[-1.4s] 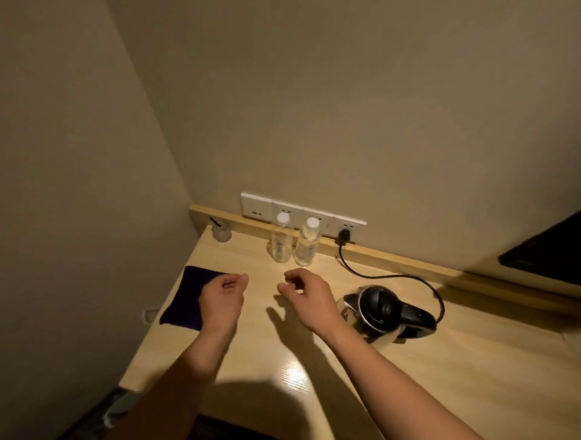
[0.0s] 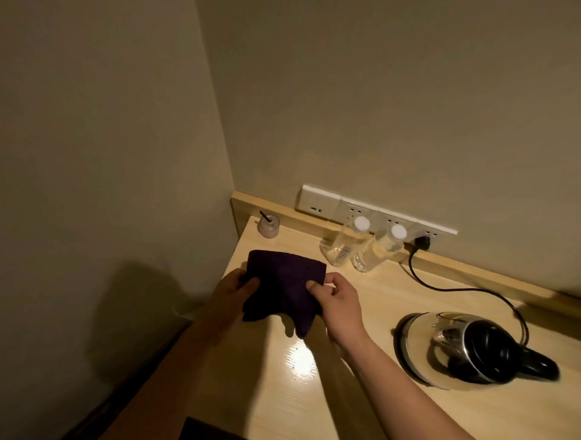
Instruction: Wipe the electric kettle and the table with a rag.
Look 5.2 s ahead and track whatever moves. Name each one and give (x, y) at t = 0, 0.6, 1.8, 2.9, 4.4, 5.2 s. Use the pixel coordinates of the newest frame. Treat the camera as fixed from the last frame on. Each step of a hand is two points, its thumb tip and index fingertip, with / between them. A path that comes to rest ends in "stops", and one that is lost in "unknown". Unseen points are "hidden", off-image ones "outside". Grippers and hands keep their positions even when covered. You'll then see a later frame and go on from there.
purple rag: (284, 287) (440, 323) (467, 305) (436, 318) (440, 340) (415, 356)
steel electric kettle with black lid and handle: (468, 351) (468, 351) (462, 352) (448, 343) (458, 348) (454, 345)
left hand: (256, 277)/(260, 275) (421, 294)/(441, 296) (473, 297)/(464, 313) (419, 286)/(429, 305) (424, 310)/(433, 324) (422, 348)/(412, 346)
right hand: (308, 283)/(316, 292) (458, 293)/(460, 294) (491, 381)/(502, 329) (456, 383)/(495, 350) (477, 356)/(493, 348) (468, 356)/(492, 359)

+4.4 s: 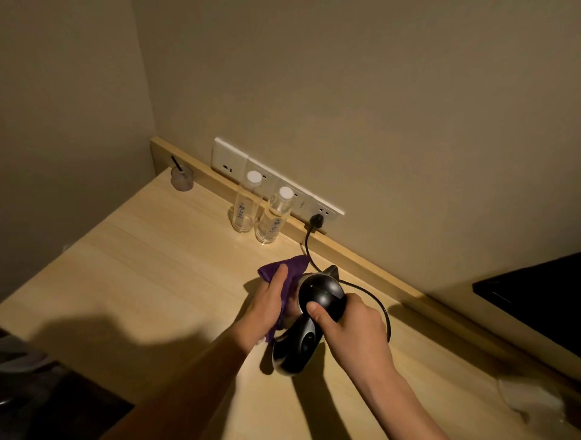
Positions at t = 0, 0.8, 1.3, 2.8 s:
purple rag: (285, 283) (266, 301) (215, 285) (169, 232)
steel electric kettle with black lid and handle: (311, 307) (310, 306) (297, 311) (301, 299)
left hand: (285, 261)/(297, 283) (275, 296)/(281, 310) (196, 254)/(221, 261) (158, 217)/(152, 194)
right hand: (311, 300)/(332, 301) (307, 302)/(329, 311) (297, 289)/(326, 265) (186, 231)/(203, 221)

